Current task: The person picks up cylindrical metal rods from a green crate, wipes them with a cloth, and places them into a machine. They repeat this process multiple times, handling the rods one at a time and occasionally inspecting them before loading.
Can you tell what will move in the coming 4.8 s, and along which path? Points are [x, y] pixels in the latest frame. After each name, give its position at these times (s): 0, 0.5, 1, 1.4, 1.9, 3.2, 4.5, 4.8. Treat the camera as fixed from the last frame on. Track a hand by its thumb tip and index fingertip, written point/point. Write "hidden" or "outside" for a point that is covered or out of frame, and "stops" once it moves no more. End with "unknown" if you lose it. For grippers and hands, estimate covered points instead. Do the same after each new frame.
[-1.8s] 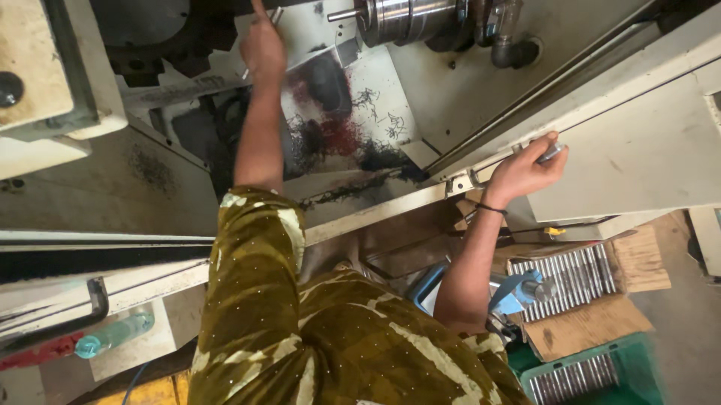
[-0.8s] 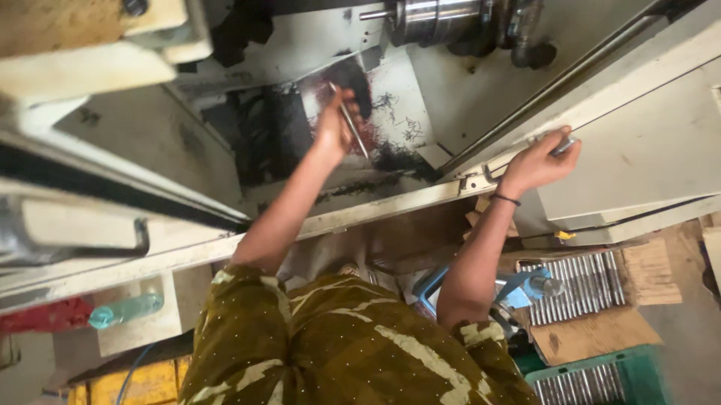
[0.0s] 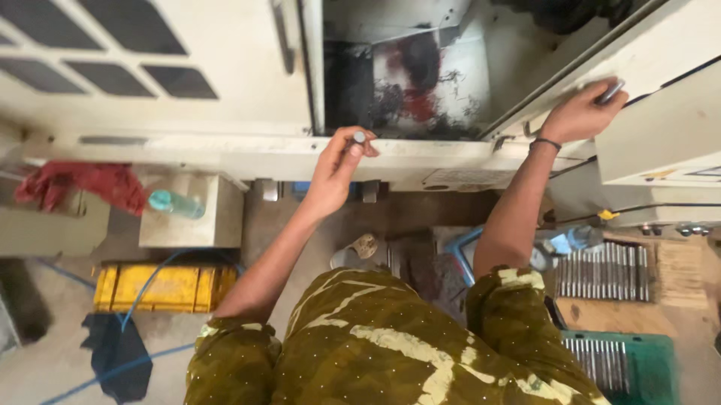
dark steel rod with flat end: [358, 141] [283, 249] [149, 356] outside outside outside outside outside
machined steel rod: [608, 93] [378, 217] [258, 347] [127, 335] [67, 377] outside [115, 402] [126, 396]
left hand: [362, 146]/[370, 139] [288, 258]/[294, 238] [152, 364]/[165, 335] outside outside outside outside outside
right hand: [611, 82]/[610, 86] [381, 229]/[371, 209] [258, 367]/[243, 336] [120, 349]/[129, 333] [76, 381]/[66, 373] outside outside outside/[123, 403]

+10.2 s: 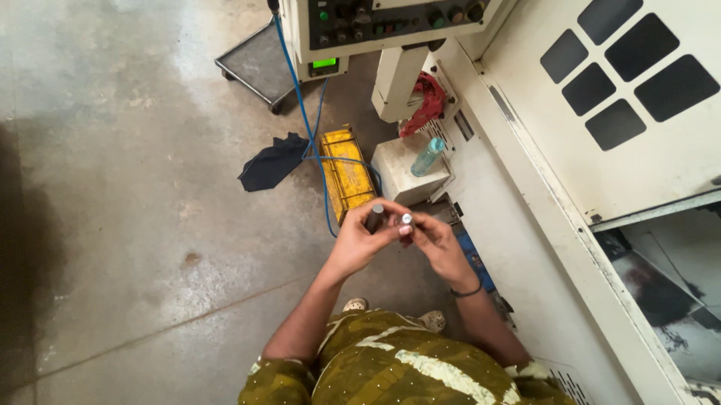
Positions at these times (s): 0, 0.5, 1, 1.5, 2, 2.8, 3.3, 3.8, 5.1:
dark steel rod with flat end: [374, 218] [398, 237] [442, 245] [560, 337] outside outside outside outside outside
machined steel rod: [407, 223] [445, 243] [478, 257] [556, 373] outside outside outside outside outside
left hand: [409, 230]/[408, 217] [441, 250]/[446, 234] [476, 265]/[490, 249] [570, 356]/[579, 352] outside outside outside outside outside
right hand: [412, 231]/[399, 222] [431, 237]/[431, 223] [466, 252]/[471, 236] [555, 383]/[553, 366] outside outside outside outside outside

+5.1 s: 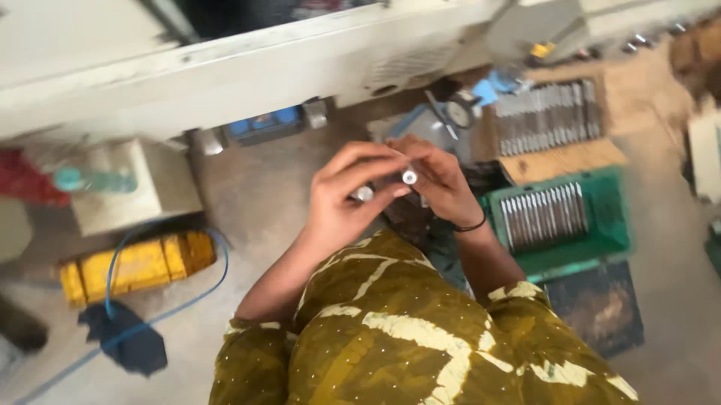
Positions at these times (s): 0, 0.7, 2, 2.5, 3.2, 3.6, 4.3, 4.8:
machined steel rod: [363, 194] [195, 191] [316, 207] [368, 216] [379, 222] [362, 246] [324, 255] [376, 223]
machined steel rod: [409, 177] [336, 174] [332, 193] [382, 207] [380, 209] [362, 230] [322, 238] [377, 211]
machined steel rod: hidden hidden hidden [545, 138] [507, 173] [425, 190] [372, 205] [395, 205]
left hand: [403, 184]/[400, 156] [214, 175]/[200, 151] [347, 198]/[353, 185] [395, 213]/[396, 209] [410, 205]/[414, 191] [403, 208]/[406, 192] [367, 217]/[361, 197] [410, 209]/[410, 195]
right hand: [404, 175]/[399, 165] [331, 142]/[319, 124] [554, 145]/[556, 129] [537, 142]/[545, 132] [498, 166]/[500, 157] [414, 174]/[414, 162] [370, 180]/[360, 172] [547, 159]/[540, 150]

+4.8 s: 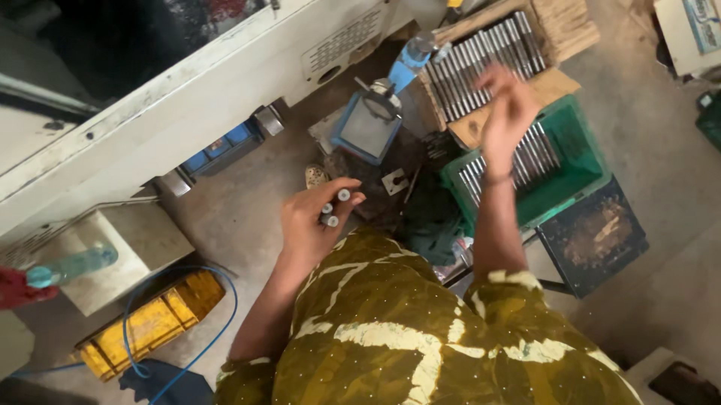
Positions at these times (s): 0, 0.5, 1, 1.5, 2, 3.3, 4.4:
machined steel rod: [330, 220] [338, 207] [342, 205] [270, 216] [230, 243] [202, 308] [317, 206]
machined steel rod: [327, 208] [335, 196] [339, 194] [274, 207] [229, 233] [193, 295] [319, 194]
machined steel rod: [344, 196] [350, 184] [355, 170] [300, 197] [228, 222] [198, 280] [327, 184]
machined steel rod: hidden [500, 52] [475, 99] [371, 167] [376, 177] [213, 250] [513, 43]
left hand: [361, 194]/[354, 180] [366, 187]/[363, 173] [362, 186]/[365, 168] [263, 197]/[288, 189] [174, 238]/[202, 222] [219, 260]/[196, 264] [341, 185]/[343, 178]
right hand: [492, 88]/[483, 81] [485, 60]/[493, 54] [468, 104]/[469, 95] [360, 155]/[353, 153] [325, 162]/[317, 135] [191, 251]/[183, 250] [504, 44]/[507, 36]

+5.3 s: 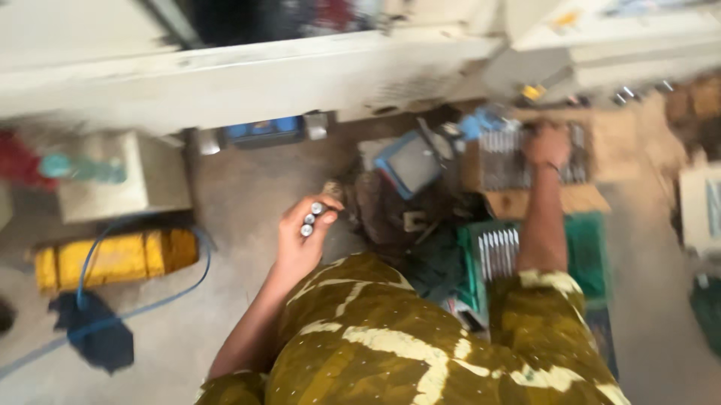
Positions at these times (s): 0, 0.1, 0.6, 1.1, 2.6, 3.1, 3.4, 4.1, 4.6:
machined steel rod: [306, 231] [265, 238] [96, 351] outside outside outside outside outside outside
machined steel rod: [310, 219] [266, 226] [87, 340] outside outside outside outside outside outside
machined steel rod: [318, 208] [272, 214] [80, 328] outside outside outside outside outside outside
machined steel rod: [550, 141] [554, 141] [411, 147] [78, 395] outside outside outside outside outside
left hand: [332, 212]/[333, 208] [287, 215]/[287, 211] [93, 316]/[97, 309] outside outside outside outside outside outside
right hand: [534, 131]/[543, 118] [539, 128]/[552, 120] [383, 150]/[380, 139] [87, 403]/[75, 397] outside outside outside outside outside

